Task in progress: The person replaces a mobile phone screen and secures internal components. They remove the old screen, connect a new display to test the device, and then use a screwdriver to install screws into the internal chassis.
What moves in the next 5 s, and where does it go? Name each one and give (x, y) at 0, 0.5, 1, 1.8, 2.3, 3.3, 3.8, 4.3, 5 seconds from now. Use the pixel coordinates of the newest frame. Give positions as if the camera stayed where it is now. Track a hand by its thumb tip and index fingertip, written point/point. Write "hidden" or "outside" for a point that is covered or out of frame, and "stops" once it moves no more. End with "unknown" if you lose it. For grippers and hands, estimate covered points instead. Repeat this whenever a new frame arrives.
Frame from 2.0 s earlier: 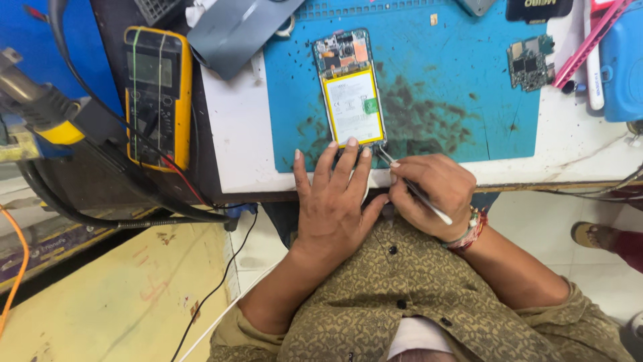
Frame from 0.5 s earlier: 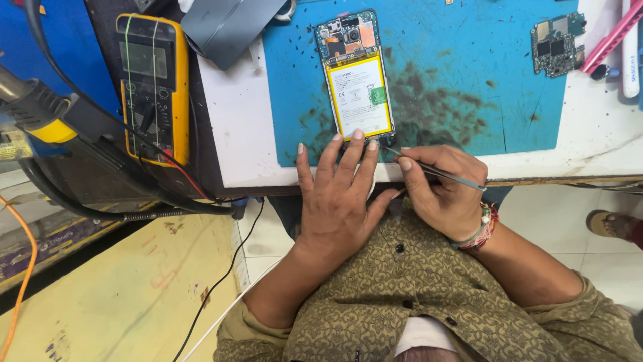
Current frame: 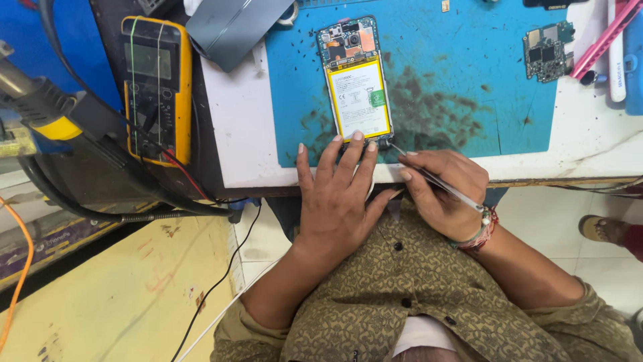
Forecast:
opened smartphone with yellow-edged battery: (355, 83) (356, 83) (356, 85) (357, 91) (357, 91) (357, 91) (366, 77) stops
metal tweezers: (436, 178) (414, 187) (408, 187) (425, 200) (447, 180) (481, 159) (440, 180) (429, 176) (438, 179)
left hand: (389, 196)/(370, 147) (387, 196)/(372, 147) (385, 199)/(372, 146) (376, 212)/(376, 201) (327, 310)/(311, 311) (361, 176)/(354, 156) (376, 160)/(385, 130) stops
right hand: (406, 167)/(412, 154) (397, 172)/(396, 156) (396, 175)/(392, 160) (400, 205)/(402, 200) (424, 172)/(424, 158) (457, 160)/(462, 139) (429, 169)/(427, 155) (421, 167)/(417, 154) (425, 166)/(429, 154)

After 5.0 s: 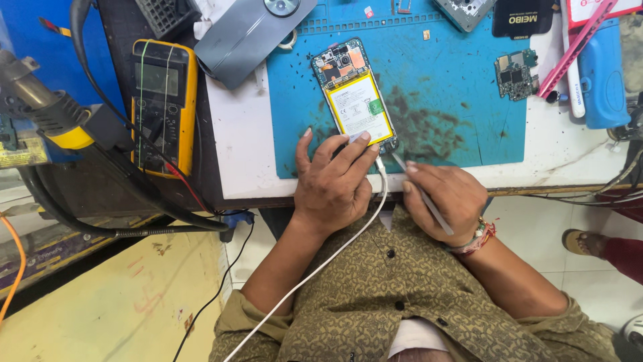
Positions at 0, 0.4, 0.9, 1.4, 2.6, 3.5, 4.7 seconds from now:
metal tweezers: (422, 193) (416, 187) (407, 187) (407, 187) (413, 189) (428, 192) (446, 180)
left hand: (363, 173)/(375, 146) (364, 174)/(374, 147) (364, 175)/(375, 147) (364, 175)/(375, 148) (363, 174)/(374, 148) (364, 176)/(375, 149) (388, 189)/(374, 170)
right hand: (410, 181)/(413, 170) (396, 183)/(402, 169) (399, 186)/(394, 169) (400, 186)/(395, 167) (404, 183)/(402, 169) (407, 193)/(414, 181) (432, 177)/(437, 159)

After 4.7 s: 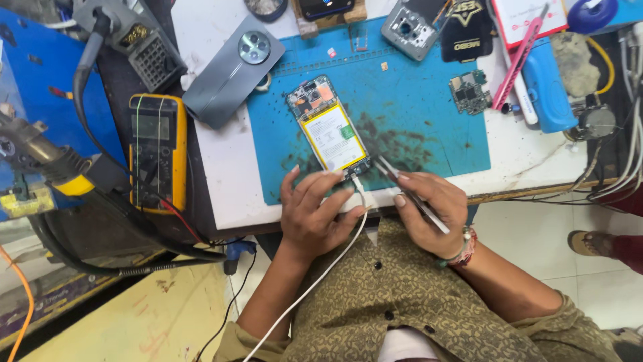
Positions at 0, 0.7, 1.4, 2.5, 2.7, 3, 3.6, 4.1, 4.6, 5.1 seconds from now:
metal tweezers: (412, 195) (387, 210) stops
left hand: (364, 209)/(348, 193) (371, 219)/(350, 175) (366, 207)/(350, 176) (351, 200)/(352, 177) stops
right hand: (400, 194)/(400, 177) (382, 209)/(376, 199) (375, 211)/(365, 200) (378, 215)/(368, 205) (382, 216)/(373, 205) (382, 214)/(373, 204) (381, 212)/(365, 202) (385, 214)/(372, 204) (383, 213)/(371, 201) (378, 212)/(369, 198)

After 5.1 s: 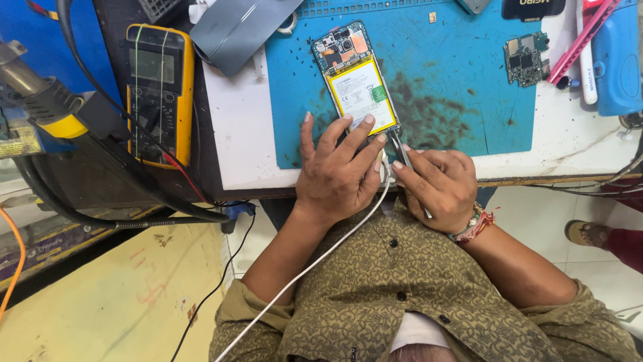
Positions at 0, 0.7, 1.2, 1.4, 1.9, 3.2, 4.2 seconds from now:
metal tweezers: (411, 174) (429, 183) (422, 177) (421, 177) (413, 178) (411, 142) (493, 78)
left hand: (378, 163)/(381, 139) (377, 163)/(381, 139) (377, 163)/(381, 138) (377, 165)/(381, 140) (378, 164)/(381, 140) (377, 164)/(381, 139) (374, 153)/(350, 115)
right hand: (403, 178)/(397, 162) (421, 178)/(426, 167) (414, 173)/(417, 163) (412, 172)/(413, 163) (408, 176)/(402, 165) (391, 183)/(394, 154) (399, 146)/(410, 92)

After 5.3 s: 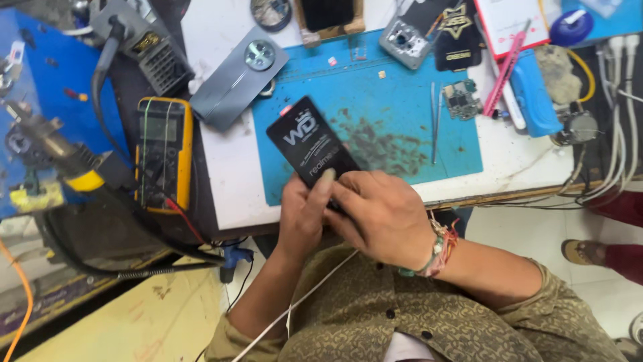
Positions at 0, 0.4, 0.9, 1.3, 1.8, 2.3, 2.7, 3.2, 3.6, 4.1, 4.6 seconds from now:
opened smartphone with yellow-edged battery: (313, 149) (323, 169) (332, 185) (335, 189) (337, 186) (332, 170) (344, 156) (318, 144) (329, 153) (333, 149) (336, 152)
left hand: (323, 176)/(333, 160) (320, 176)/(334, 157) (322, 165)/(324, 160) (327, 170)/(330, 162) (332, 168)/(333, 159) (312, 153)/(324, 138) (309, 179)/(338, 164) (320, 154)/(345, 135) (287, 156)/(341, 141) (292, 148)/(343, 140) (295, 152)/(352, 143)
right hand: (334, 213)/(337, 185) (360, 203)/(351, 186) (367, 176)/(357, 170) (364, 184)/(359, 182) (367, 181)/(362, 179) (367, 178)/(361, 168) (376, 169)/(366, 160) (376, 173)/(379, 158) (342, 235)/(331, 185) (352, 240)/(346, 183) (361, 198)/(370, 137)

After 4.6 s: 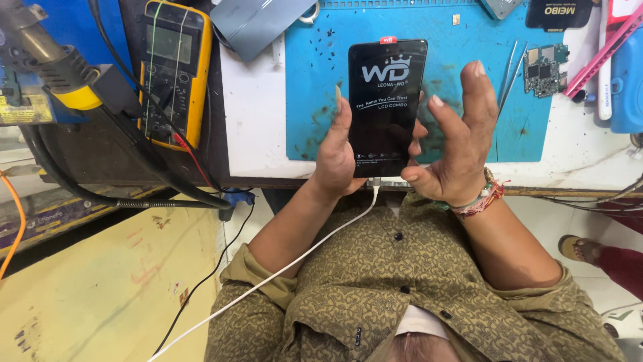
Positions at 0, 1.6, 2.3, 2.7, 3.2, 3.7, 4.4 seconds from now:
opened smartphone with yellow-edged battery: (385, 108) (392, 109) (377, 118) (377, 118) (377, 118) (387, 114) (388, 112)
gray motherboard cover with black sheet: (500, 6) (500, 6) (462, 64) (439, 99) (412, 141) (417, 111) (424, 109)
left hand: (336, 99)/(407, 100) (389, 143)/(400, 98) (364, 152)/(333, 72) (175, 204)/(189, 213) (363, 223)/(341, 183) (389, 157)/(385, 69) (404, 156)/(393, 93)
right hand: (405, 169)/(435, 96) (479, 151)/(536, 108) unknown

